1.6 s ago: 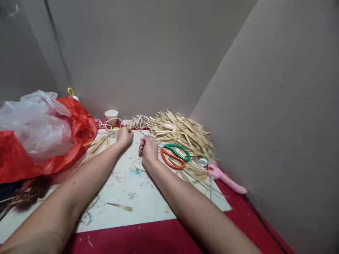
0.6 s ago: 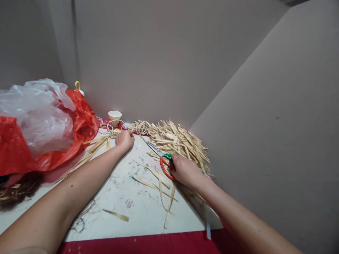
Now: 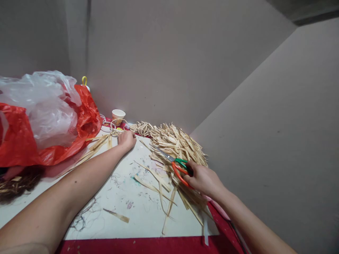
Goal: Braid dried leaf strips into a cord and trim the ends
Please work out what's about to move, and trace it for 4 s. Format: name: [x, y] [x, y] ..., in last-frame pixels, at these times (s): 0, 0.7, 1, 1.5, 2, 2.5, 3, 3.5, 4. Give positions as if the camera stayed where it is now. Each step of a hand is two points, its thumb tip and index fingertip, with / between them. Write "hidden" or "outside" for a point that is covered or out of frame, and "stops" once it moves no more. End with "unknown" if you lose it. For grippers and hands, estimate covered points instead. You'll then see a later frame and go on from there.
scissors with orange and green handles: [176, 164] [153, 153] [142, 148] [143, 145] [142, 146] [139, 147] [144, 142] [144, 142] [139, 147]

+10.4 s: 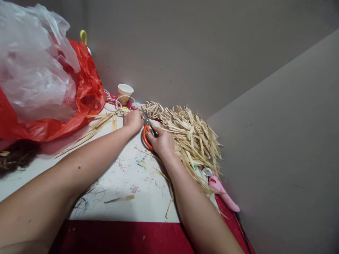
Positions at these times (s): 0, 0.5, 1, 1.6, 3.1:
scissors with orange and green handles: [148, 128] [156, 124] [148, 128] [161, 120] [167, 120]
right hand: [150, 130]/[155, 124] [152, 127]/[157, 121] [150, 130]/[154, 124] [156, 124]/[161, 118] [161, 123]/[163, 118]

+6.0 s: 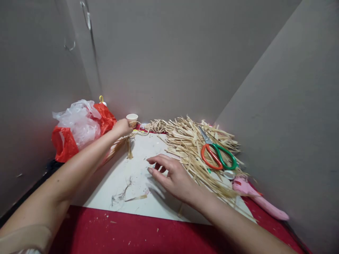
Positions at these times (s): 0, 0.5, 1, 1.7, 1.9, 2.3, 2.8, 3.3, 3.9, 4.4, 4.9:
braided leaf cord with loose strip ends: [129, 136] [130, 137] [140, 138] [143, 140] [144, 138] [144, 144] [149, 147] [148, 132] [150, 135] [150, 137] [150, 132]
left hand: [133, 131]/[130, 130] [129, 138]/[128, 137] [141, 141]/[140, 140] [145, 143]/[142, 142] [142, 142]/[142, 141] [142, 146]/[144, 147] [146, 148]/[146, 149] [146, 132]/[147, 134] [148, 138]/[149, 138] [147, 139]/[150, 139] [147, 135]/[147, 135]
right hand: [152, 170]/[147, 164] [159, 155]/[156, 154] [146, 139]/[148, 134] [155, 143]/[153, 135] [159, 145]/[158, 136] [167, 145]/[165, 138] [155, 150]/[157, 149] [155, 131]/[155, 133] [155, 138]/[154, 140] [155, 142]/[153, 142] [156, 133]/[154, 134]

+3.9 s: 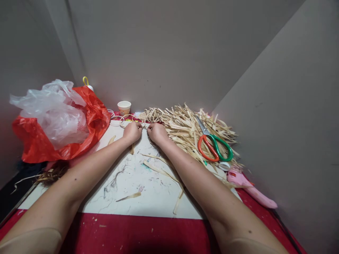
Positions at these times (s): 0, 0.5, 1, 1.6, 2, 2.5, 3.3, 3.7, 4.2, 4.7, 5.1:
braided leaf cord with loose strip ends: [143, 126] [143, 128] [143, 123] [129, 137] [142, 127] [142, 126] [140, 122] [142, 120] [142, 120] [142, 118] [143, 117]
left hand: [140, 129]/[142, 129] [140, 130]/[143, 131] [140, 125]/[140, 126] [130, 136]/[129, 137] [141, 132]/[141, 131] [142, 131]/[142, 131] [139, 127]/[141, 127] [139, 126]/[141, 124] [139, 125]/[141, 125] [141, 124]/[141, 124] [142, 122]/[142, 121]
right hand: [148, 129]/[147, 131] [148, 133]/[147, 133] [150, 123]/[147, 124] [150, 127]/[148, 127] [145, 127]/[144, 126] [145, 127]/[145, 129] [151, 122]/[149, 124] [151, 122]/[150, 123] [151, 120]/[150, 122] [150, 120]/[149, 122] [149, 119]/[147, 122]

